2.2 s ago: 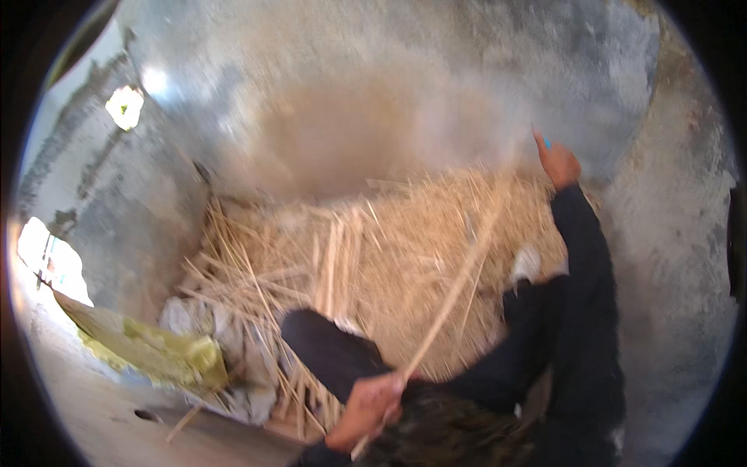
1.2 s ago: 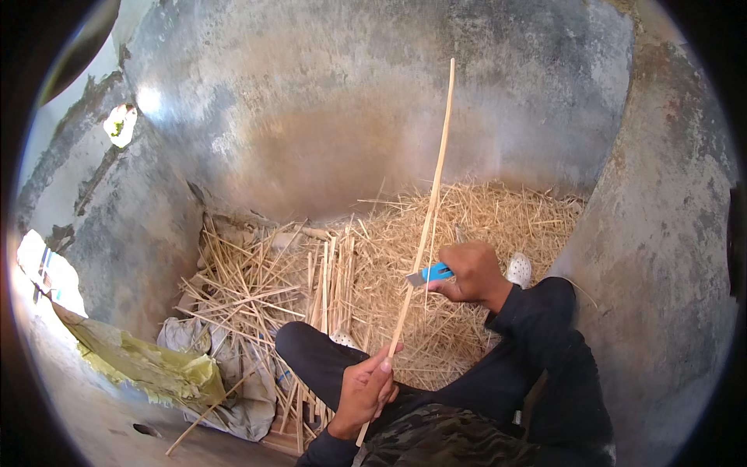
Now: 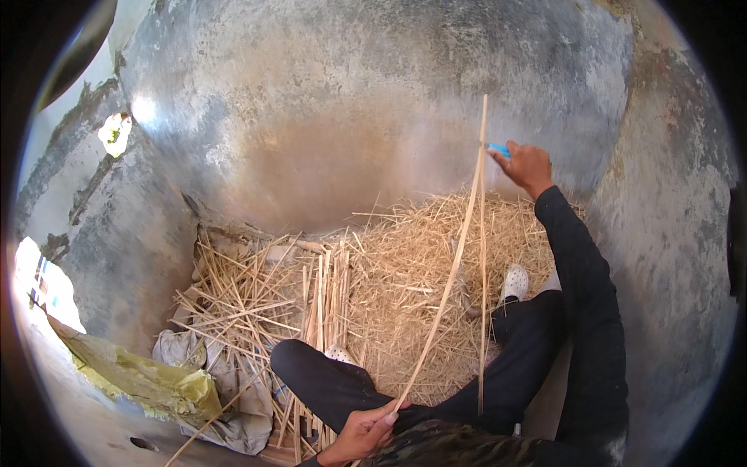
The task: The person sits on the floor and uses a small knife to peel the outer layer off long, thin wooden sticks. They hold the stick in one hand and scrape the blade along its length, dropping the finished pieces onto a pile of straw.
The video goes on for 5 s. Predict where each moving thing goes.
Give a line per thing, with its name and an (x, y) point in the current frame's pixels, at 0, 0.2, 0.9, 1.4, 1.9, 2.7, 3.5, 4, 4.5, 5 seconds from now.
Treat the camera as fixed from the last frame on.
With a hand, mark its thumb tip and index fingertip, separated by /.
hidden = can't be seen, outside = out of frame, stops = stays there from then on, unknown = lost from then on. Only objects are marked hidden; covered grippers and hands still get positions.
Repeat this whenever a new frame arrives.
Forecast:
long thin wooden stick: (451, 280) (458, 272) (354, 244) (402, 265) (414, 277) (383, 256) (438, 286) (457, 281) (450, 267) (367, 289)
small blue utility knife: (501, 151) (528, 118) (458, 247) (418, 296) (438, 243) (478, 239) (470, 212) (503, 141) (530, 133) (572, 164)
left hand: (390, 416)/(403, 404) (371, 417)/(384, 408) (346, 345)/(353, 332) (393, 348)/(397, 329) (406, 363)/(410, 344) (377, 359)/(379, 340) (400, 409)/(403, 389) (397, 421)/(405, 410) (359, 401)/(370, 394) (294, 389)/(298, 376)
right hand: (490, 153)/(513, 156) (514, 119)/(536, 132) (448, 241)/(463, 249) (402, 315)/(437, 298) (421, 260)/(453, 242) (468, 232)/(478, 244) (459, 221)/(486, 211) (499, 145)/(520, 155) (521, 130)/(542, 142) (530, 136)/(538, 153)

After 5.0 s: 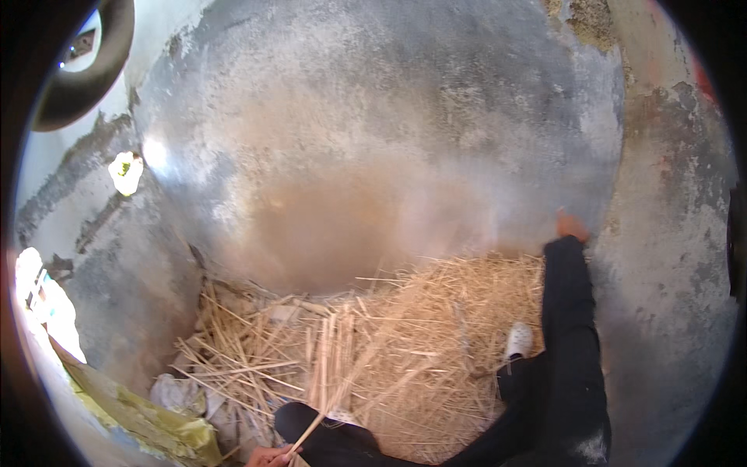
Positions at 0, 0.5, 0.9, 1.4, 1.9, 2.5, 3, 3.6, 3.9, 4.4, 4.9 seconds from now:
long thin wooden stick: (368, 360) (360, 289) (397, 303) (415, 337) (469, 374) (415, 327) (411, 331) (420, 347) (428, 365) (404, 337) (455, 377)
small blue utility knife: (565, 219) (452, 354) (417, 363) (437, 317) (522, 263) (425, 373) (427, 343) (441, 303) (517, 282) (424, 372) (507, 245)
left hand: (296, 449)/(300, 438) (365, 380)/(364, 364) (394, 397)/(391, 378) (408, 422)/(404, 404) (420, 459)/(422, 444) (413, 404)/(408, 387) (408, 412)/(401, 391) (416, 416)/(411, 398) (387, 446)/(386, 429) (400, 418)/(394, 400) outside/(407, 453)
right hand: (523, 198)/(532, 212) (438, 356)/(457, 361) (401, 375)/(434, 362) (423, 333)/(456, 319) (507, 261)/(520, 277) (414, 383)/(441, 372) (412, 356)/(446, 339) (428, 312)/(454, 306) (467, 291)/(479, 296) (415, 378)/(435, 367) (488, 250)/(497, 263)

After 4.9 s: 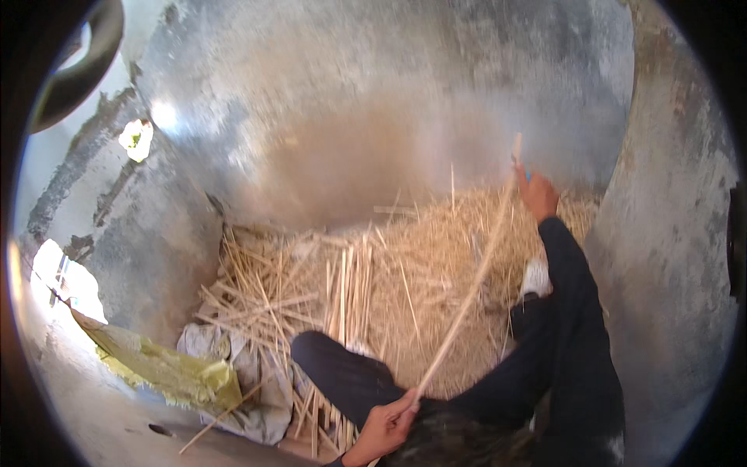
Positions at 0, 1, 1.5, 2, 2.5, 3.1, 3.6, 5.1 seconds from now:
long thin wooden stick: (468, 302) (436, 284) (452, 275) (434, 277) (435, 276) (467, 292) (441, 291) (461, 299)
small blue utility knife: (526, 174) (459, 259) (499, 243) (455, 291) (443, 320) (535, 214) (466, 276) (533, 189)
left hand: (414, 402)/(417, 382) (422, 375)/(419, 351) (425, 370)/(429, 350) (421, 351)/(426, 333) (416, 364)/(421, 344) (409, 398)/(415, 381) (408, 387)/(412, 365) (384, 405)/(394, 391)
right hand: (506, 177)/(516, 192) (443, 268)/(476, 263) (489, 235)/(502, 251) (436, 309)/(463, 306) (430, 319)/(461, 311) (515, 211)/(529, 230) (447, 289)/(475, 285) (523, 184)/(543, 202)

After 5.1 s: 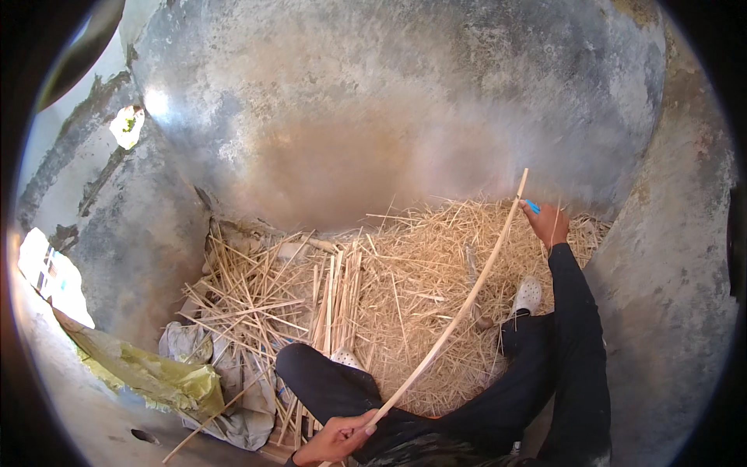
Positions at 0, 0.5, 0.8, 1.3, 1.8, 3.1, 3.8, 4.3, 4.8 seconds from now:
long thin wooden stick: (455, 322) (459, 328) (447, 336) (411, 328) (431, 341) (413, 331) (438, 332) (408, 324) (419, 322)
small blue utility knife: (533, 208) (518, 250) (499, 259) (542, 208) (459, 272) (435, 322) (488, 202) (472, 286) (441, 315)
left hand: (372, 429)/(381, 414) (423, 391)/(425, 379) (420, 386)/(427, 397) (388, 407)/(396, 422) (426, 378)/(437, 375) (398, 385)/(415, 391) (413, 400)/(429, 405) (400, 369)/(407, 356) (415, 371)/(418, 353)
right hand: (524, 203)/(542, 221) (505, 240)/(512, 261) (485, 265)/(508, 269) (528, 196)/(533, 223) (443, 266)/(443, 285) (420, 333)/(452, 319) (473, 203)/(500, 217) (457, 283)/(474, 293) (428, 322)/(453, 317)

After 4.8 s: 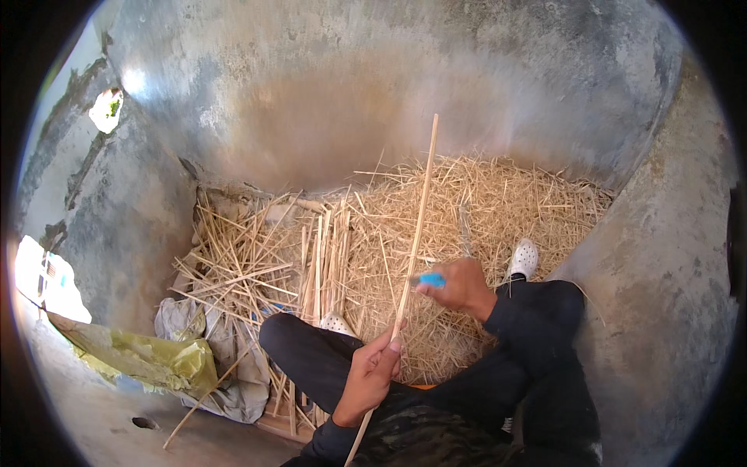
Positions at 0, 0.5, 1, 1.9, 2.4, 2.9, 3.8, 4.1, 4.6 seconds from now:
long thin wooden stick: (406, 290) (406, 284) (472, 276) (398, 252) (391, 249) (428, 257) (486, 293) (407, 254) (424, 254)
small blue utility knife: (432, 280) (439, 238) (519, 167) (423, 256) (446, 232) (457, 215) (546, 184) (440, 242) (446, 229)
left hand: (401, 345)/(406, 323) (402, 354)/(404, 329) (435, 373)/(443, 358) (399, 300)/(393, 279) (393, 289)/(388, 268) (423, 305)/(417, 281) (437, 375)/(437, 351) (402, 302)/(399, 282) (416, 310)/(410, 286)
right hand: (417, 288)/(445, 282) (421, 247)/(452, 237) (513, 157)/(522, 176) (411, 267)/(446, 252) (430, 243)/(453, 247) (437, 230)/(468, 230) (534, 165)/(543, 193) (428, 247)/(451, 249) (433, 236)/(462, 243)

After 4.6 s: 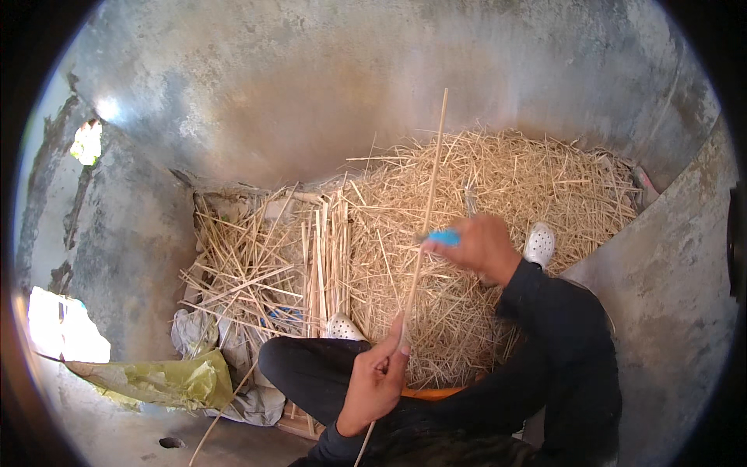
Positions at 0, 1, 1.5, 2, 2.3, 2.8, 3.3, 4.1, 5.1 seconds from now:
long thin wooden stick: (416, 278) (446, 286) (401, 273) (419, 260) (427, 263) (477, 285) (406, 264) (445, 276) (423, 273)
small blue utility knife: (444, 238) (495, 165) (444, 239) (436, 268) (461, 207) (535, 143) (495, 172) (486, 185) (455, 223)
left hand: (406, 346)/(401, 315) (415, 386)/(415, 355) (388, 335)/(396, 312) (405, 348)/(404, 316) (411, 365)/(409, 331) (435, 387)/(438, 355) (390, 347)/(395, 319) (419, 363)/(428, 342) (407, 367)/(405, 341)
right hand: (426, 251)/(464, 251) (476, 167)/(508, 185) (426, 249)/(460, 251) (420, 281)/(459, 262) (441, 228)/(476, 215) (521, 130)/(540, 154) (476, 164)/(499, 197) (466, 188)/(492, 212) (438, 235)/(468, 234)

